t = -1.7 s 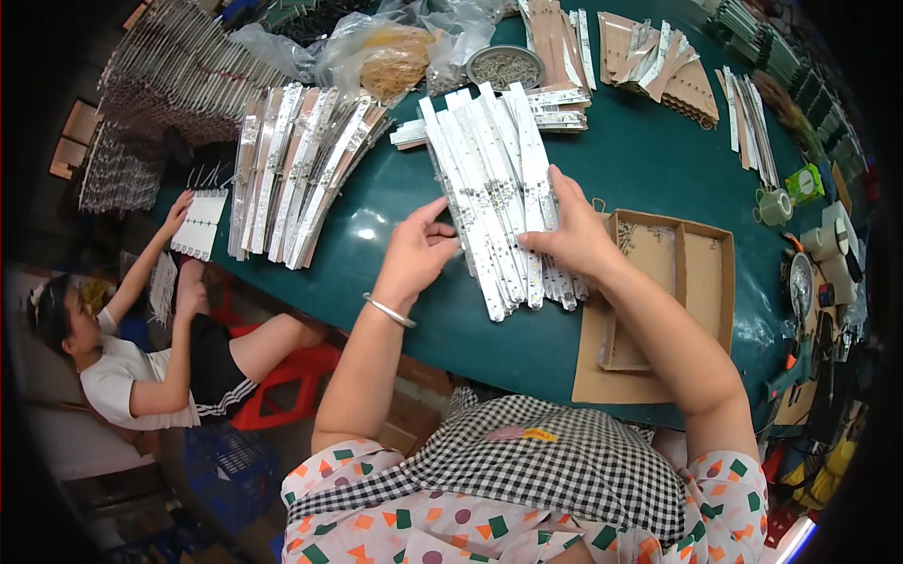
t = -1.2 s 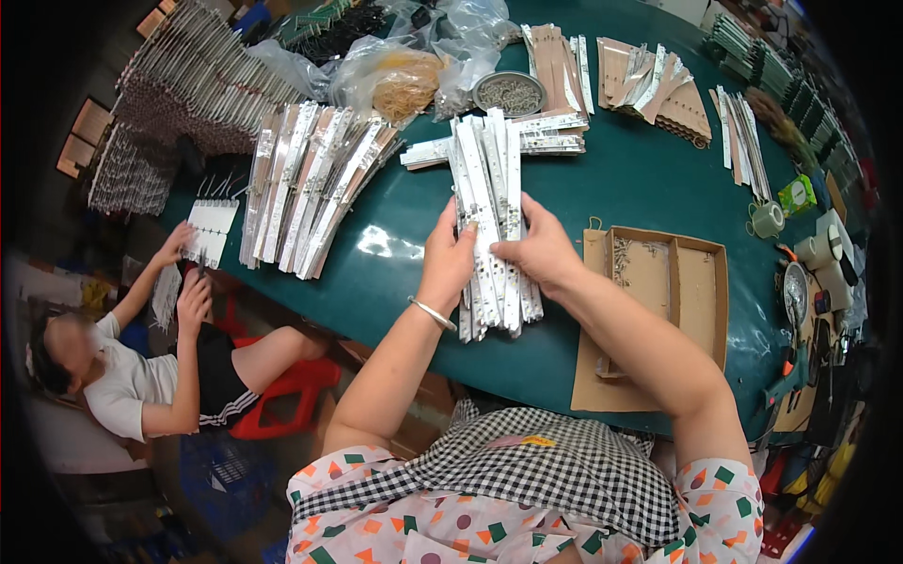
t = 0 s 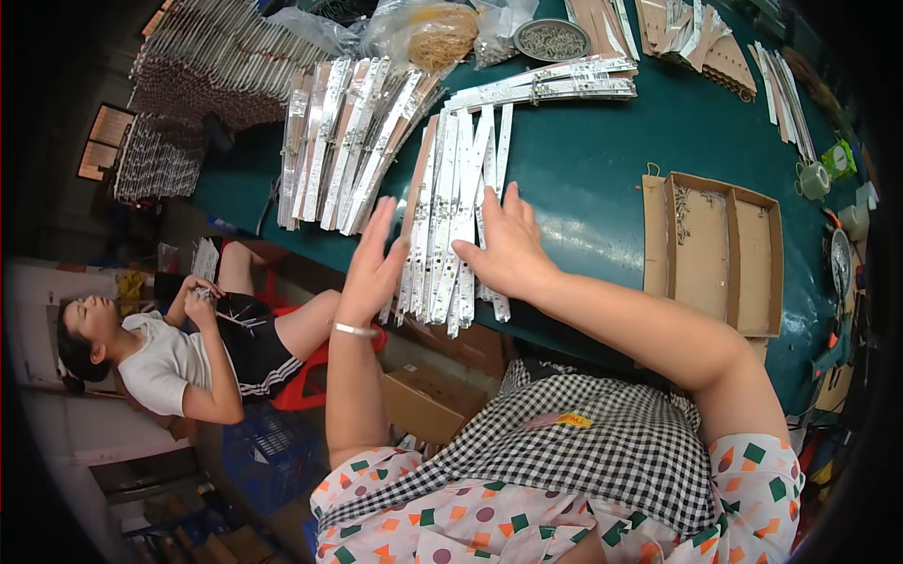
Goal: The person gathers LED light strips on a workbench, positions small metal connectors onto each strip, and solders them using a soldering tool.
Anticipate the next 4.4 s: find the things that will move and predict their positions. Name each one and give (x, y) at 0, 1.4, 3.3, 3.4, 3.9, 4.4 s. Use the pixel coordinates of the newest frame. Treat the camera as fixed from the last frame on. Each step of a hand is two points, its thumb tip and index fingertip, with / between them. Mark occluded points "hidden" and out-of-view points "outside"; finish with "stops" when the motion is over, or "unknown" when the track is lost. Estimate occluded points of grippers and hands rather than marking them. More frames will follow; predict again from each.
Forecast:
bundle of white LED strips: (451, 214) (470, 200) stops
bundle of white and brown LED strips: (687, 31) (687, 31) (683, 19) (680, 18) (790, 164) (786, 304)
left hand: (401, 241)/(393, 204) (450, 278)/(395, 245) (645, 36)/(632, 24) (641, 31)/(627, 20) (735, 103)/(764, 99) (780, 217)/(793, 232)
right hand: (460, 247)/(497, 189) (766, 276)/(766, 259) (789, 454)/(794, 450) (789, 457)/(794, 453) (813, 442)/(823, 436) (800, 352)/(811, 341)

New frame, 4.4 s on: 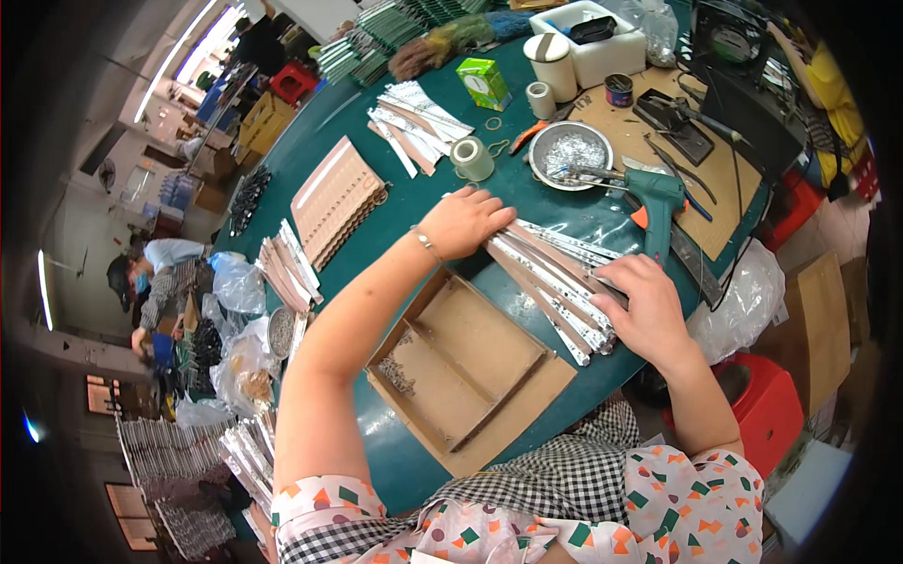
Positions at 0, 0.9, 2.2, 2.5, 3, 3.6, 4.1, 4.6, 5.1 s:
bundle of white and brown LED strips: (555, 282) (521, 267) (537, 269) stops
green soldering gun: (655, 197) (655, 197) (655, 197) (655, 197) (663, 189) (720, 168) (633, 286) (489, 358) (564, 334)
small metal connector: hidden hidden (434, 379) (434, 382) (433, 389) (432, 398) (444, 423) (478, 426) (469, 393)
left hand: (485, 231)/(508, 218) (384, 400)/(371, 382) (424, 379)/(419, 377) (439, 380)/(432, 377) (431, 388)/(431, 383) (436, 403)/(425, 397) (452, 438)/(435, 427) (490, 437)/(469, 428) (465, 398)/(461, 393)
right hand: (601, 302)/(604, 275) (564, 303)/(564, 287) (506, 406)/(494, 384) (502, 405)/(492, 386) (665, 209)/(685, 188) (714, 200)/(718, 189) (568, 361)/(593, 299) (476, 417)/(476, 401) (527, 406)/(542, 341)

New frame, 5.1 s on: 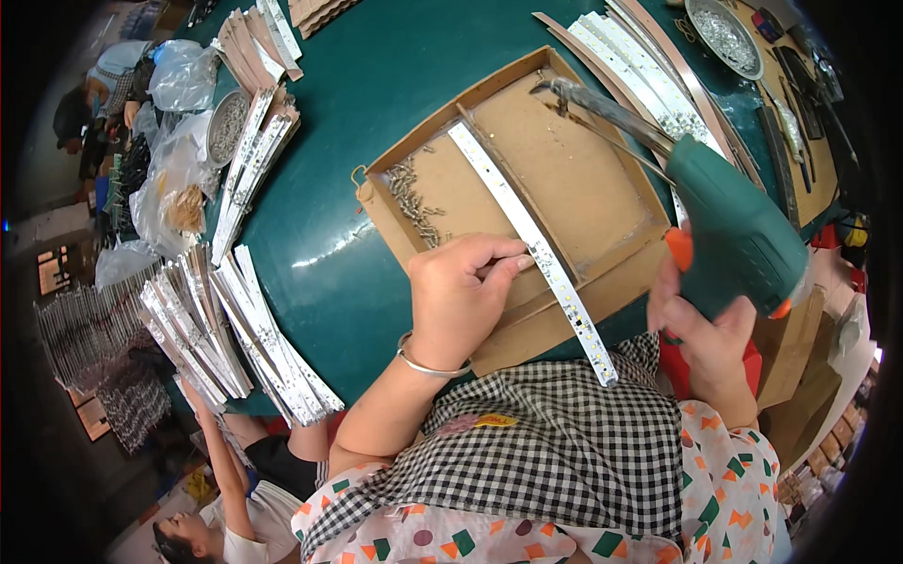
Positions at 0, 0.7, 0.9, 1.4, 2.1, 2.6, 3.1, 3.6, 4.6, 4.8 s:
green soldering gun: (734, 228) (743, 266) (739, 276) (709, 285) (721, 282) (718, 284) (721, 282) (798, 264) (800, 187) (764, 259)
white LED strip: (539, 250) (539, 250) (539, 250) (539, 250) (539, 250) (539, 250) (539, 250) (539, 250) (281, 185) (283, 185)
right hand: (651, 306)/(674, 218) (696, 342)/(699, 265) (690, 362)/(694, 284) (677, 367)/(685, 315) (687, 365)/(693, 303) (686, 368)/(694, 306) (688, 365)/(695, 294) (745, 349)/(742, 247) (738, 217)/(762, 171) (682, 328)/(714, 229)

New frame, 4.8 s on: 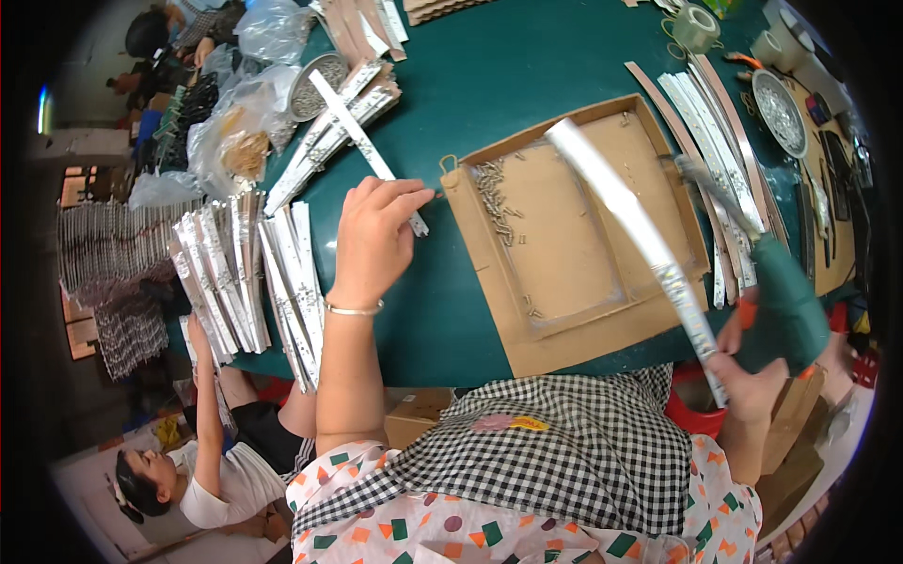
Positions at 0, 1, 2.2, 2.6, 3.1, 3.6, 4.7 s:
green soldering gun: (785, 303) (678, 269) (719, 266) (730, 268) (734, 267) (745, 278) (732, 321)
white LED strip: (653, 251) (597, 272) stops
small metal connector: hidden (622, 307) (606, 281) (594, 262) (585, 264) stops
left hand: (407, 217)/(428, 200) (613, 306)/(610, 298) (594, 290)/(595, 276) (581, 267)/(585, 256) (571, 263)/(570, 255) (570, 263)/(573, 258) (571, 268)/(571, 263)
right hand: (706, 362)/(745, 282) (626, 321)/(640, 285) (641, 315)/(668, 248) (655, 324)/(688, 256) (666, 313)/(693, 251) (680, 327)/(705, 265) (696, 376)/(704, 337)

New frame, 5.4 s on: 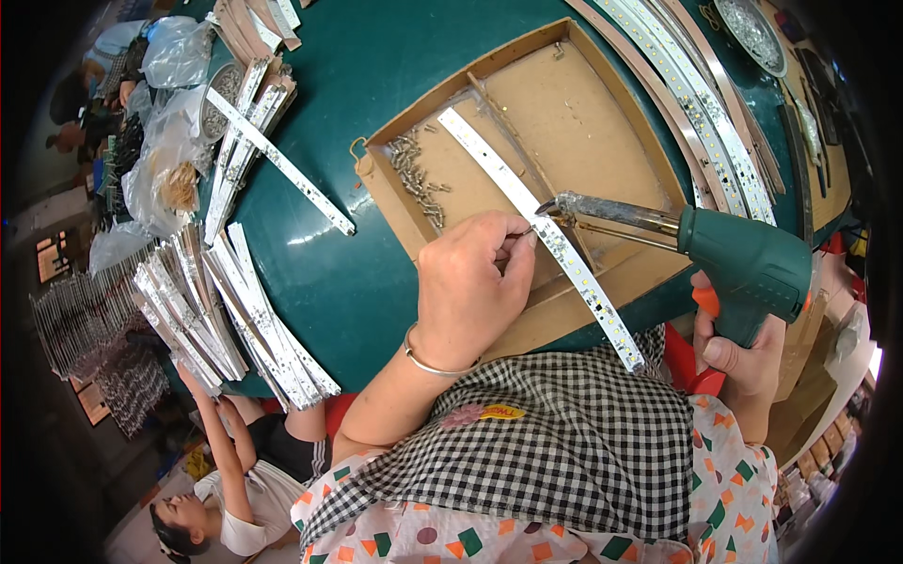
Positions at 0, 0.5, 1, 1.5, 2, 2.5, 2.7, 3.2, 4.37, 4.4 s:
green soldering gun: (745, 264) (813, 251) (755, 165) (724, 156) (833, 229) (692, 265) (708, 267) (722, 251) (732, 250) (734, 250)
white LED strip: (549, 233) (549, 233) (544, 219) (249, 208) (260, 184) stops
white LED strip: hidden hidden hidden hidden (659, 142) (540, 235) stops
left hand: (524, 237)/(518, 231) (474, 242)/(479, 209) (584, 327)/(601, 308) (282, 245)/(293, 227) (276, 221)/(285, 202) (438, 186)/(437, 180) (446, 190)/(448, 181) (463, 199)/(462, 195) (509, 237)/(511, 229) (510, 237)/(512, 229)
right hand: (699, 347)/(711, 264) (755, 330)/(753, 235) (731, 203)/(757, 154) (724, 189)/(744, 141) (742, 287)/(785, 213) (624, 317)/(643, 287) (628, 308)/(647, 295) (648, 296)/(672, 252) (654, 303)/(688, 233) (655, 305)/(690, 233)

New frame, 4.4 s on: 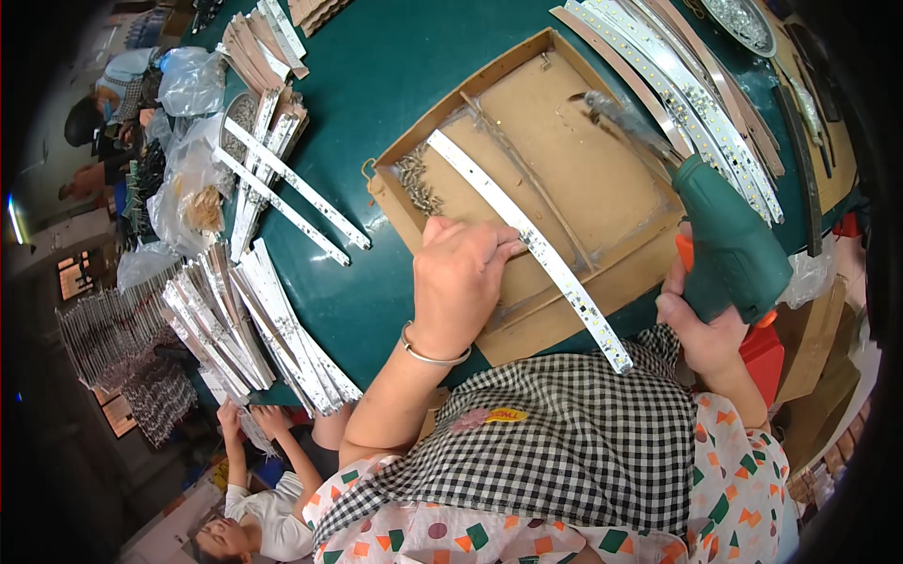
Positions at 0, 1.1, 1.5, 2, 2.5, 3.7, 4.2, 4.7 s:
green soldering gun: (731, 240) (710, 265) (708, 266) (735, 248) (792, 179) (817, 196) (654, 254) (708, 241)
white LED strip: (538, 245) (538, 245) (538, 245) (538, 245) (529, 246) (293, 184) stops
white LED strip: hidden hidden hidden hidden hidden (659, 145) (542, 242) (544, 246)
left hand: (511, 244)/(512, 237) (511, 249)/(510, 248) (510, 249)/(511, 249) (509, 251)/(508, 248) (580, 333)/(605, 307) (433, 222)/(432, 210) (441, 205)/(442, 203) (446, 216)/(448, 213)
right hand: (656, 301)/(686, 227) (679, 343)/(685, 291) (677, 342)/(680, 305) (700, 335)/(704, 253) (722, 231)/(750, 170) (731, 247)/(768, 187) (608, 316)/(624, 267) (640, 303)/(656, 259)

